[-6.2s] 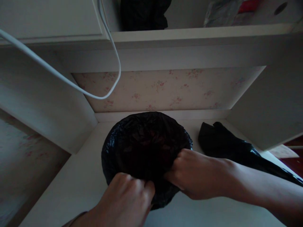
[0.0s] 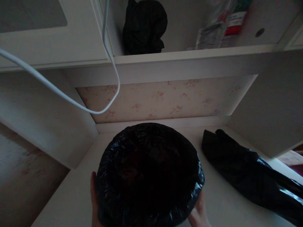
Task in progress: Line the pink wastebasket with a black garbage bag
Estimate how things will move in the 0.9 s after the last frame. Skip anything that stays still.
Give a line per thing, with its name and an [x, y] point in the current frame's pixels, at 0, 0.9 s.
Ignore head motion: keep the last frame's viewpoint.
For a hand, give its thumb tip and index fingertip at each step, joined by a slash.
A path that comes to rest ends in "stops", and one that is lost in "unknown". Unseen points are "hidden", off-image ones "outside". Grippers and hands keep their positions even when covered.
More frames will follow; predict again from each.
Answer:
left hand: [113, 192]/[94, 172] [116, 181]/[119, 166]
right hand: [183, 197]/[190, 174] [199, 157]/[190, 143]

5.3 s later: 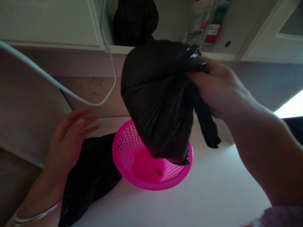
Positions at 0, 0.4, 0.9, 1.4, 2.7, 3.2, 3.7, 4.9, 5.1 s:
black garbage bag containing trash: [161, 101] [158, 128] [162, 152] [166, 157] [161, 150] [161, 159] hidden [172, 172] [170, 173]
left hand: [87, 119]/[88, 113] [129, 109]/[122, 93] [145, 139]/[147, 144] [157, 136]/[159, 133] [143, 133]/[146, 132] [130, 124]/[129, 120] unknown
right hand: [178, 74]/[170, 75] [170, 116]/[169, 116] [166, 142]/[160, 139] [162, 152]/[156, 143] [183, 136]/[185, 139] [190, 152]/[183, 151] [234, 122]/[231, 127] [221, 202]/[207, 190] [207, 206]/[202, 190]

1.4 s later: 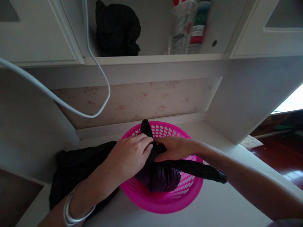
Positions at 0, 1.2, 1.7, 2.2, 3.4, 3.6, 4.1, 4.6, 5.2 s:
black garbage bag containing trash: [160, 167] [153, 160] [150, 172] hidden [162, 186] [165, 186] [159, 173] [160, 181] [156, 164]
left hand: [149, 144]/[152, 141] [134, 143]/[138, 141] [118, 134]/[118, 129] unknown
right hand: [155, 162]/[150, 151] [177, 143]/[180, 145] [181, 162]/[175, 161] [225, 127]/[222, 133] [217, 224]/[200, 209] [207, 224]/[200, 204] [183, 189]/[181, 187] [206, 202]/[196, 201] [180, 157]/[183, 158]

